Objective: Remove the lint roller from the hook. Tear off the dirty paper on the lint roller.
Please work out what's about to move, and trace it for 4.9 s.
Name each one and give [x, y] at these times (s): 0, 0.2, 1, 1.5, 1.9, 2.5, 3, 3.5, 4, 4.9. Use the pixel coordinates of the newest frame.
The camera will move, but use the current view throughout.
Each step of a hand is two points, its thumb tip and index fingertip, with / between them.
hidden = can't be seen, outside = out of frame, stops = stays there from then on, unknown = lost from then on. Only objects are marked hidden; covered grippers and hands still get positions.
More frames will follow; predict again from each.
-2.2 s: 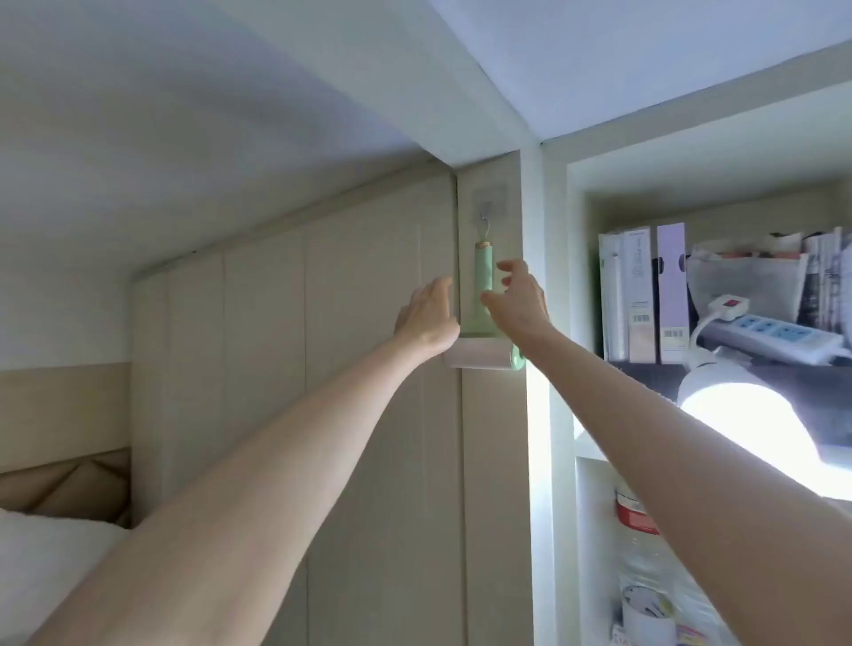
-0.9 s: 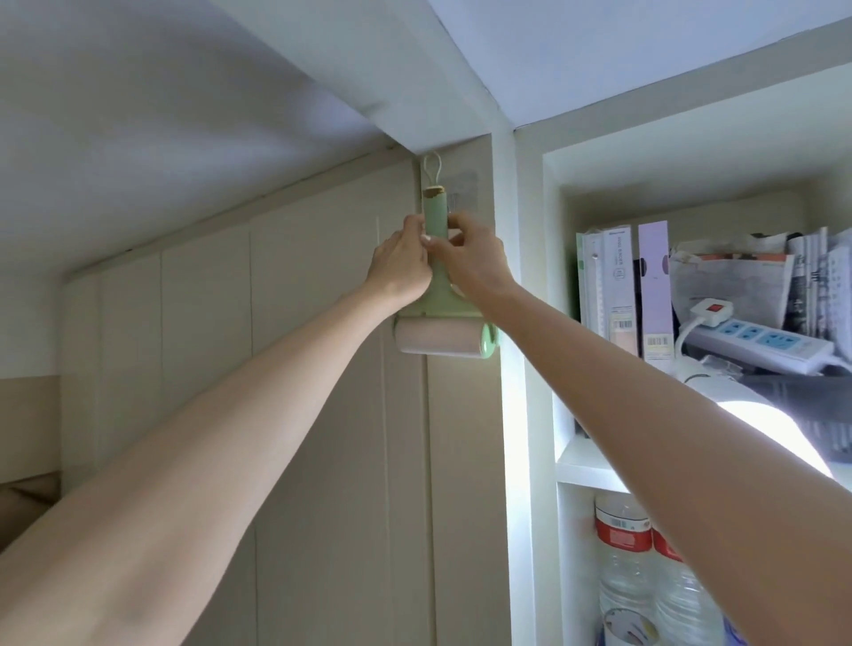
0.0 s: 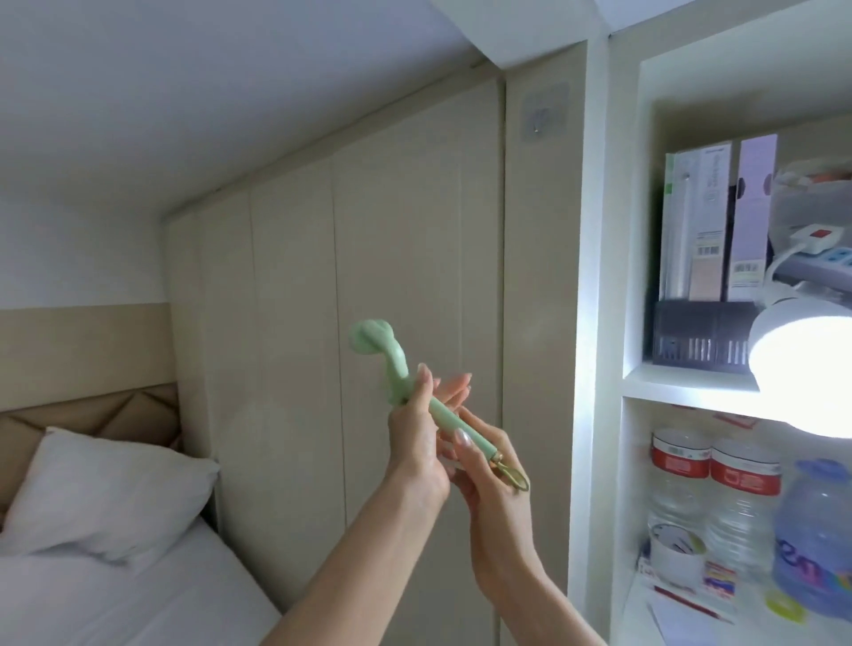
green lint roller: [410, 390] [371, 396] [373, 483] [365, 491] [359, 489] [356, 496] [352, 497] [353, 495] [349, 498] [337, 502]
left hand: [431, 364]/[452, 381] [407, 387]/[400, 396] [361, 457]/[399, 477] [343, 452]/[398, 509] [335, 447]/[392, 508] [334, 453]/[388, 491] [336, 458]/[378, 495] [339, 451]/[372, 493] [331, 449]/[370, 506] [324, 450]/[354, 513]
right hand: [449, 442]/[449, 419] [452, 531]/[436, 459] [413, 471]/[410, 419] [411, 459]/[398, 445] [401, 473]/[404, 421] [411, 467]/[399, 415] [410, 450]/[387, 422] [411, 454]/[387, 410] [401, 454]/[380, 413] [402, 454]/[403, 462]

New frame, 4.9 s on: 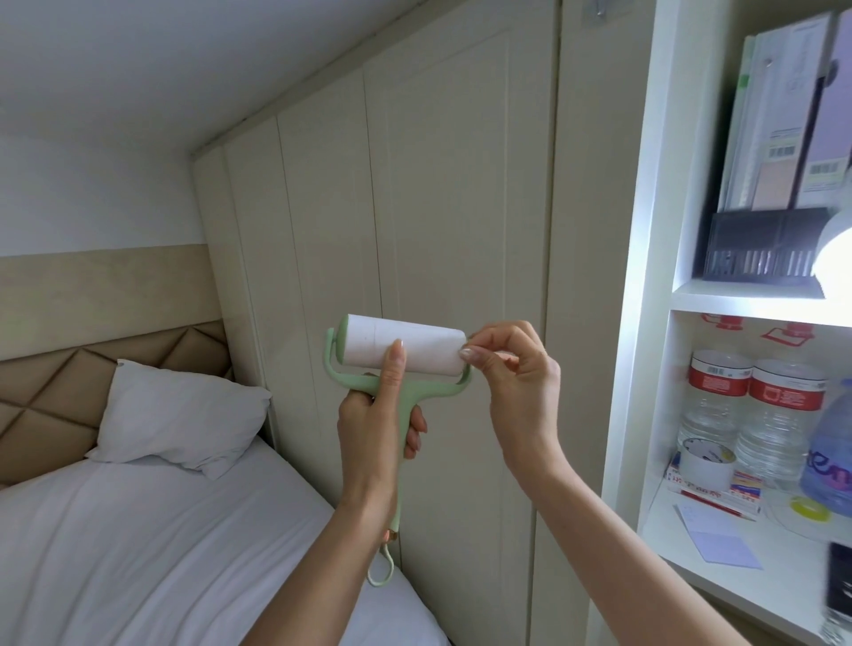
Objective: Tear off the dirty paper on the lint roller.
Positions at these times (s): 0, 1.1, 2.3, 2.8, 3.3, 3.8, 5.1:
green lint roller: [407, 392] [406, 403] [413, 407] [424, 410] [429, 411] [428, 412] [422, 419]
dirty white lint paper sheet: [450, 350] [447, 366] [445, 372] [447, 366] [452, 351] stops
left hand: [397, 343]/[424, 399] [402, 358]/[434, 396] [384, 355]/[445, 396] [426, 394]/[451, 408] [435, 383]/[455, 406] [432, 384]/[451, 410] [415, 389]/[438, 420]
right hand: [463, 352]/[467, 356] [498, 355]/[502, 358] [481, 380]/[472, 381] [463, 372]/[455, 365] [478, 352]/[477, 356] [476, 343]/[502, 333] [491, 349]/[500, 356]

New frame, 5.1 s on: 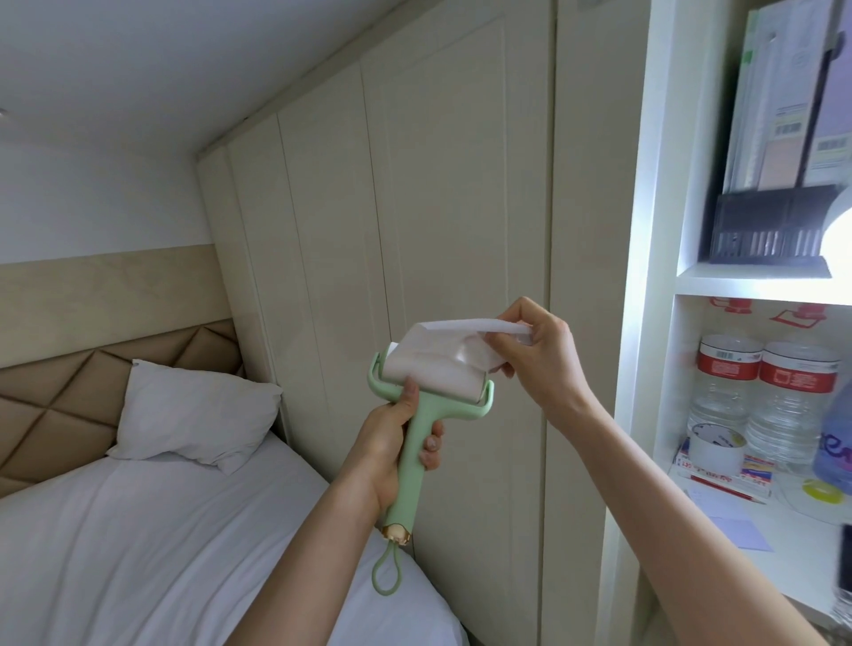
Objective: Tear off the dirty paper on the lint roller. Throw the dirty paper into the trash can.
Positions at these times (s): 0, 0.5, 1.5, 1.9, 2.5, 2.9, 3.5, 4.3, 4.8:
green lint roller: [426, 408] [426, 412] [427, 415] [429, 416] [415, 411] [428, 415] [474, 440] [622, 598] outside
dirty white lint paper sheet: [455, 338] [460, 336] [462, 356] [478, 355] [479, 347] [494, 348] [574, 412] [705, 615] outside
left hand: [418, 378]/[442, 409] [420, 383]/[440, 412] [421, 384]/[439, 412] [423, 384]/[442, 414] [411, 380]/[432, 411] [430, 392]/[445, 414] [489, 444]/[502, 443] [651, 639]/[645, 608] outside
right hand: [492, 338]/[501, 344] [500, 331]/[496, 325] [487, 359]/[490, 364] [493, 374]/[486, 358] [483, 339]/[485, 340] [512, 358]/[499, 344] [571, 413]/[549, 389] [713, 645]/[680, 612] outside

